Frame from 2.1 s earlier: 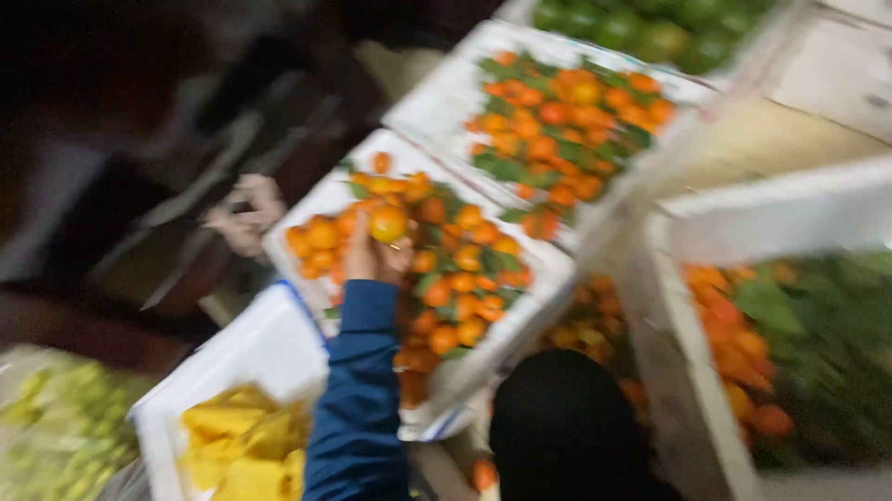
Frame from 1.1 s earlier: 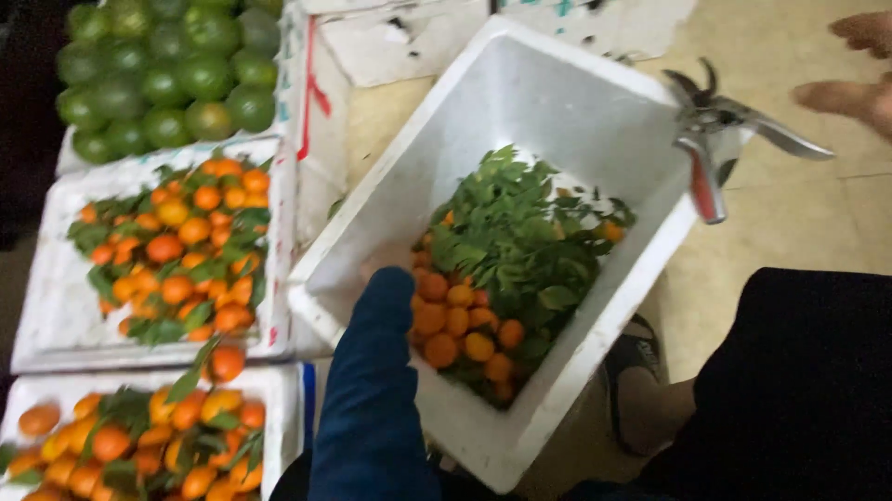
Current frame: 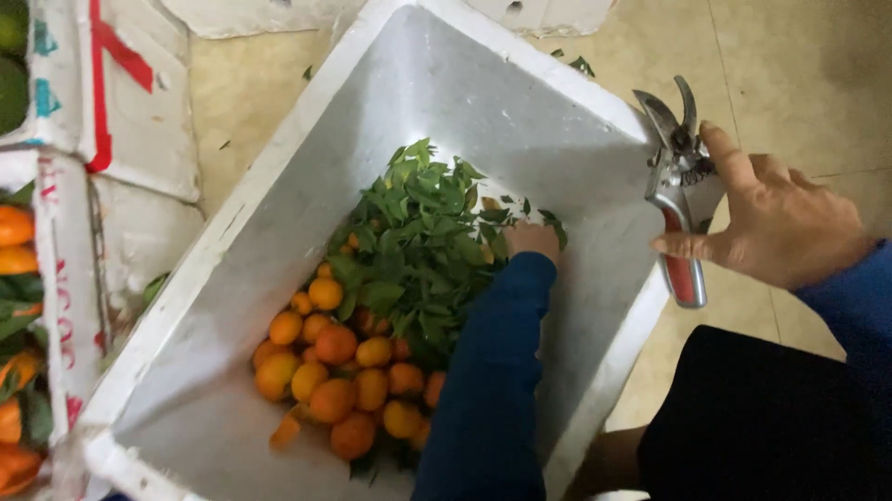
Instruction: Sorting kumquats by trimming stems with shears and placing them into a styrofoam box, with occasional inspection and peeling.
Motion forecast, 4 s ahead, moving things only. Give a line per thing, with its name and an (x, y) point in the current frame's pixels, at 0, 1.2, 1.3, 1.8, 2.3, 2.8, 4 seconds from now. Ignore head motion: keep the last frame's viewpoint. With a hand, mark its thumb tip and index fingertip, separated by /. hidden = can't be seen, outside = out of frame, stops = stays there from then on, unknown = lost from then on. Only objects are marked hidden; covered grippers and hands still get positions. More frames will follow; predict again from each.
small orange kumquat: hidden (590, 237) (586, 242) (589, 306) (507, 389) (524, 421) (357, 446)
red-handled metal pruning shears: (679, 167) (791, 154) outside outside (638, 315) (617, 329) (686, 186)
left hand: (549, 247)/(545, 242) (569, 232)/(580, 217) (560, 238)/(584, 220) (595, 328)/(577, 236) (551, 403)/(488, 308) (562, 428)/(494, 356) (371, 467)/(337, 401)
right hand: (654, 243)/(715, 119) (812, 213)/(804, 126) outside outside/(842, 200) (679, 398)/(667, 285) (634, 406)/(644, 290) (644, 220)/(709, 172)

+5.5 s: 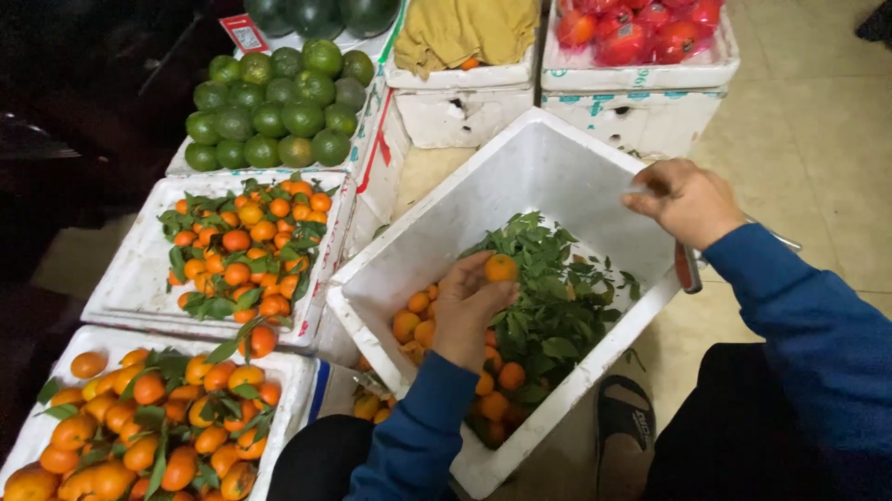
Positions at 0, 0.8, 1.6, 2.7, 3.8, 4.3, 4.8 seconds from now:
small orange kumquat: (500, 269) (432, 297) (470, 283) (498, 275) (426, 300) (395, 325) (417, 331)
left hand: (509, 283)/(492, 257) (455, 303)/(426, 282) (485, 291)/(461, 268) (488, 293)/(493, 252) (425, 309)/(413, 289) (411, 329)/(400, 303) (434, 335)/(424, 313)
right hand: (625, 200)/(636, 185) (442, 284)/(442, 284) (485, 272)/(487, 279) (529, 240)/(533, 236) (448, 303)/(442, 295) (397, 326)/(390, 324) (418, 323)/(423, 334)

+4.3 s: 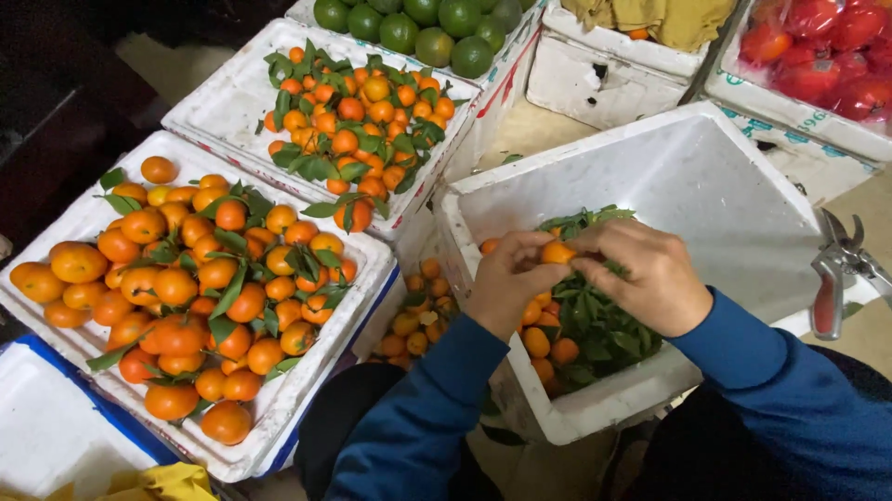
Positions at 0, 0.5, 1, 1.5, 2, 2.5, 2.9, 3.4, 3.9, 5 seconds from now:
small orange kumquat: (557, 255) (573, 270) (570, 266) (576, 272) (550, 248) (563, 262) (567, 263) (566, 266) (550, 255) (465, 242)
left hand: (568, 265)/(553, 237) (584, 280)/(567, 257) (574, 275)/(563, 247) (579, 284)/(568, 253) (552, 260)/(544, 230) (569, 278)/(556, 240) (570, 276)/(559, 242) (569, 279)/(560, 247) (562, 266)/(550, 232) (472, 252)/(457, 224)
right hand: (573, 255)/(569, 249) (593, 260)/(597, 273) (598, 261)/(591, 250) (603, 253)/(597, 256) (570, 322)/(562, 315) (584, 265)/(582, 250) (591, 261)/(589, 244) (590, 259)/(583, 239) (579, 250)/(575, 221) (488, 249)/(478, 228)

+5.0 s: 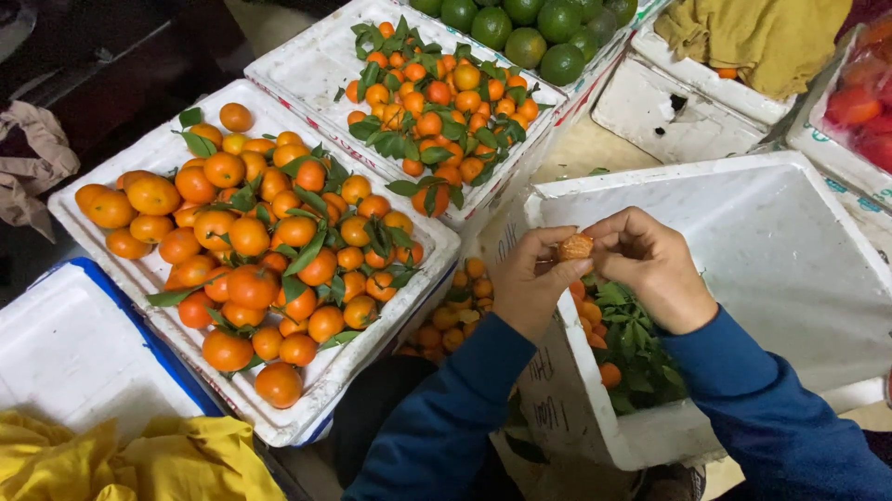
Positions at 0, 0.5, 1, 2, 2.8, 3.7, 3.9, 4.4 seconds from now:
small orange kumquat: (574, 248) (574, 248) (581, 254) (571, 259) (572, 266) (581, 280) (586, 281) (596, 289)
left hand: (588, 259)/(569, 227) (585, 256)/(568, 230) (575, 249)/(572, 225) (585, 269)/(571, 245) (575, 278)/(567, 244) (580, 286)/(575, 262) (579, 291)/(579, 263) (596, 308)/(592, 265)
right hand: (596, 259)/(590, 236) (592, 256)/(584, 233) (602, 265)/(596, 239) (606, 261)/(591, 253) (600, 265)/(597, 248) (613, 263)/(603, 262) (614, 270)/(609, 268) (613, 273)/(616, 261)

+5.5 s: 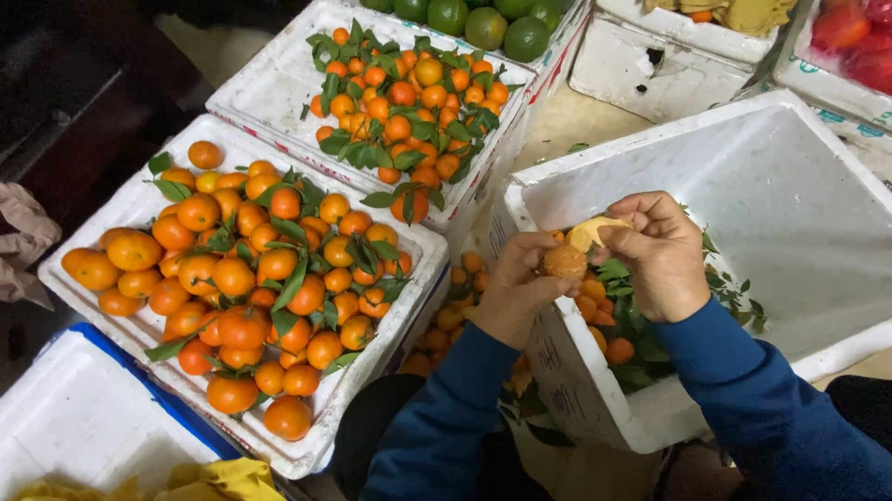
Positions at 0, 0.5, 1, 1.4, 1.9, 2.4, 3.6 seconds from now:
small orange kumquat: (564, 263) (530, 267) (555, 268) (564, 275) (515, 248) (489, 241) (486, 231)
left hand: (571, 284)/(556, 243) (537, 279)/(519, 260) (560, 286)/(547, 253) (564, 288)/(553, 260) (518, 249)/(519, 239) (488, 239)/(486, 234) (491, 232)/(483, 227)
right hand: (601, 231)/(618, 212) (615, 233)/(624, 218) (561, 278)/(566, 250) (576, 273)/(573, 254) (640, 316)/(616, 285) (792, 441)/outside (884, 301)/outside

